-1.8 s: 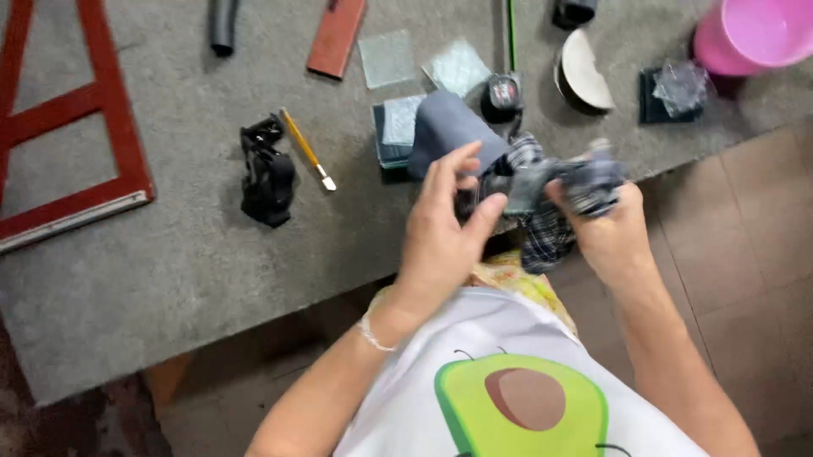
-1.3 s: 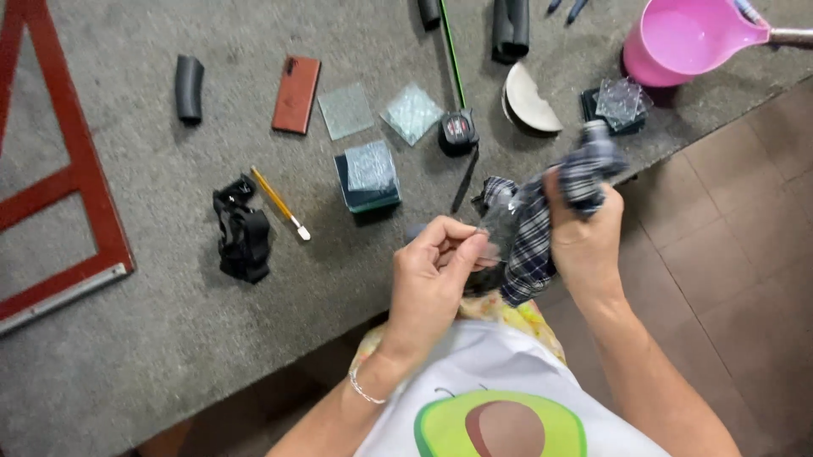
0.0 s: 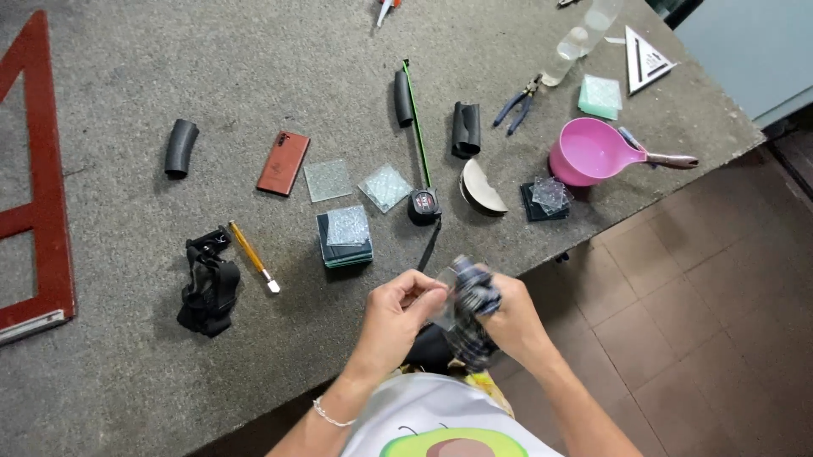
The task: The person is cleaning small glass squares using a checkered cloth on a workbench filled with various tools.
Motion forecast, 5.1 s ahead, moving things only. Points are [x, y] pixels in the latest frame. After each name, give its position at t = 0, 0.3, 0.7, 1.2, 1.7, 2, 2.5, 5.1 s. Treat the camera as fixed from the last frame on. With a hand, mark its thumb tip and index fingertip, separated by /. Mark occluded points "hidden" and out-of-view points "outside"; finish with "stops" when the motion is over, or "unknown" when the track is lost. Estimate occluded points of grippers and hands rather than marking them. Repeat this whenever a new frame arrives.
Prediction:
checkered cloth: [470, 315] [456, 296] [476, 290] [629, 309] [657, 266] [671, 245] [663, 258] hidden
small glass square: [443, 294] [424, 259] [433, 259] [501, 236] [549, 196] [549, 196] [549, 196] hidden
left hand: [446, 294]/[445, 289] [418, 259]/[420, 258] [428, 266]/[426, 266] [494, 238]/[494, 237] [521, 216]/[516, 204] [403, 189]/[389, 171] [376, 199]/[360, 187] unknown
right hand: [458, 288]/[459, 298] [454, 259]/[446, 267] [482, 252]/[472, 245] [671, 271]/[658, 274] unknown

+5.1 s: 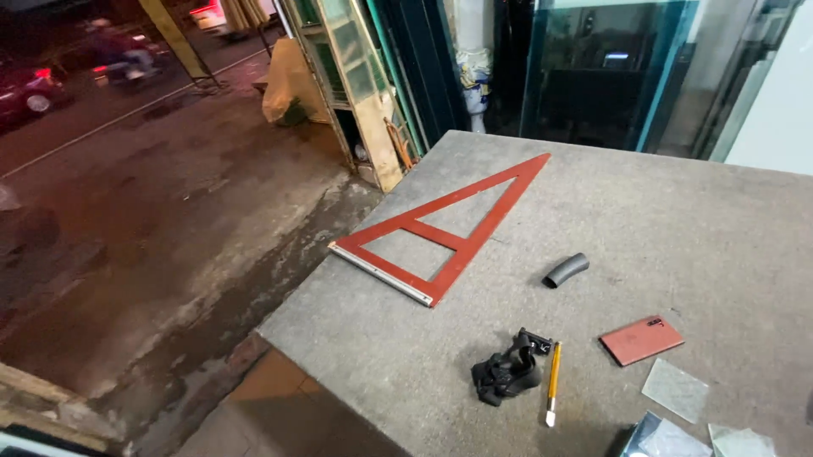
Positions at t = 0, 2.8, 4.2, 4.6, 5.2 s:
small glass square: hidden [705, 449] [705, 449] [737, 443] outside

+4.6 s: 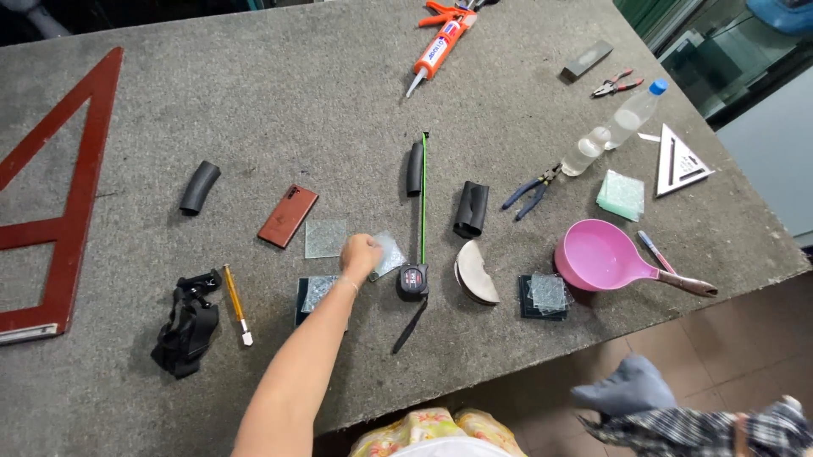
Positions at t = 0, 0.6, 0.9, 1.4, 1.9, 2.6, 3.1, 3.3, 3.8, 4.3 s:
checkered cloth: hidden [440, 389] [422, 410] [405, 420] [431, 410] [425, 428] [417, 399] [470, 420] outside hidden
small glass square: [385, 250] [395, 317] [405, 383] [398, 385] [386, 401] [382, 396] [415, 378] [447, 390] [539, 301] [542, 301]
left hand: [379, 251]/[376, 248] [429, 403]/[431, 412] [397, 405]/[414, 395] [388, 402]/[401, 386] [377, 402]/[384, 402] [380, 411]/[378, 415] [413, 398]/[405, 409] [453, 398]/[439, 413] [534, 306]/[531, 317] [444, 256]/[440, 256]

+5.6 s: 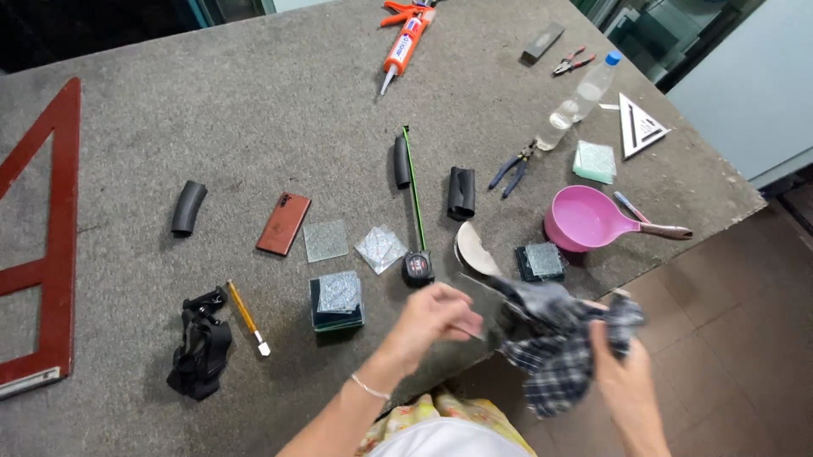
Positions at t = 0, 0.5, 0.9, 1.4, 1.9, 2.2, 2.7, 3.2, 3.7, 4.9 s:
checkered cloth: [565, 343] [471, 358] [443, 375] [486, 360] [493, 372] [479, 352] [447, 335] [460, 360] [542, 367] [701, 378]
small glass square: [467, 317] [451, 330] [437, 341] [427, 342] [459, 346] [452, 331] [429, 319] [445, 369] [510, 345] [546, 259]
left hand: [467, 306]/[466, 304] [442, 358]/[443, 357] [430, 362]/[426, 349] [416, 346]/[416, 351] [445, 360]/[445, 370] [434, 358]/[418, 330] [404, 339]/[422, 320] [459, 385]/[474, 364] [505, 326]/[516, 315] [386, 264]/[380, 244]
right hand: [592, 324]/[581, 327] [469, 320]/[477, 332] [440, 347]/[449, 355] [505, 316]/[502, 341] [507, 322]/[499, 329] [476, 361]/[478, 356] [442, 375]/[430, 341] [472, 349]/[480, 352] [565, 342]/[563, 329] [765, 340]/[793, 388]

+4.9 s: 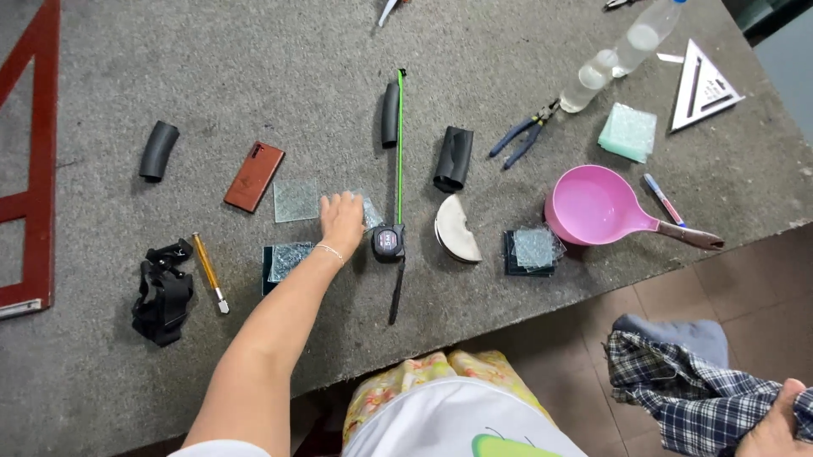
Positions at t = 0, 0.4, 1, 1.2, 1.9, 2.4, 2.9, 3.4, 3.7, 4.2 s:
checkered cloth: [692, 394] [659, 417] [590, 423] [525, 388] [392, 360] [363, 412] [346, 390] [377, 377] [348, 410] [417, 409]
small glass square: [367, 212] [363, 210] [355, 209] [344, 250] [272, 373] [287, 403] [289, 383] [267, 382] [313, 379] [390, 375]
left hand: [364, 228]/[359, 206] [370, 219]/[355, 190] [363, 199]/[362, 203] [368, 240]/[381, 235] [308, 342]/[330, 325] [323, 389]/[321, 396] [314, 363]/[322, 358] [306, 352]/[312, 345] [331, 372]/[330, 372] [401, 371]/[399, 371]
right hand: [783, 370]/[799, 427] [767, 402]/[799, 453] [627, 410]/[684, 413] [572, 374]/[585, 377] [414, 307]/[451, 314] [369, 388]/[364, 392] [350, 361]/[358, 361] [399, 343]/[400, 338] [368, 359]/[368, 366] [420, 367]/[432, 370]

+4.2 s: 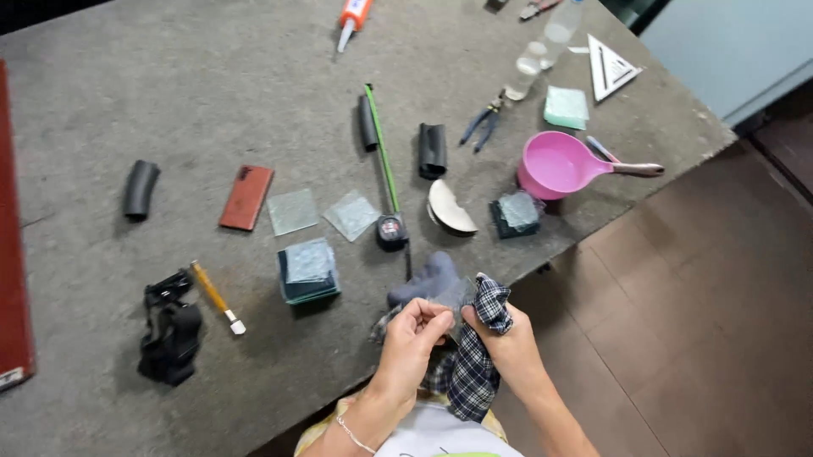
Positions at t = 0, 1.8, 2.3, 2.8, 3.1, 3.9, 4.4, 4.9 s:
checkered cloth: [470, 349] hidden [610, 325] [443, 318] [416, 316] [420, 332] [418, 339] [429, 337]
small glass square: [450, 305] [519, 209] stops
small glass square: [352, 215] [352, 215] [354, 211] [374, 257] [394, 303] [384, 305] [394, 310] [403, 318]
left hand: [450, 314]/[447, 316] [358, 230]/[344, 207] [367, 222]/[370, 220] [417, 321]/[427, 327] [393, 318]/[407, 312] [377, 314]/[381, 319] [384, 320]/[381, 311] [397, 326]/[410, 314]

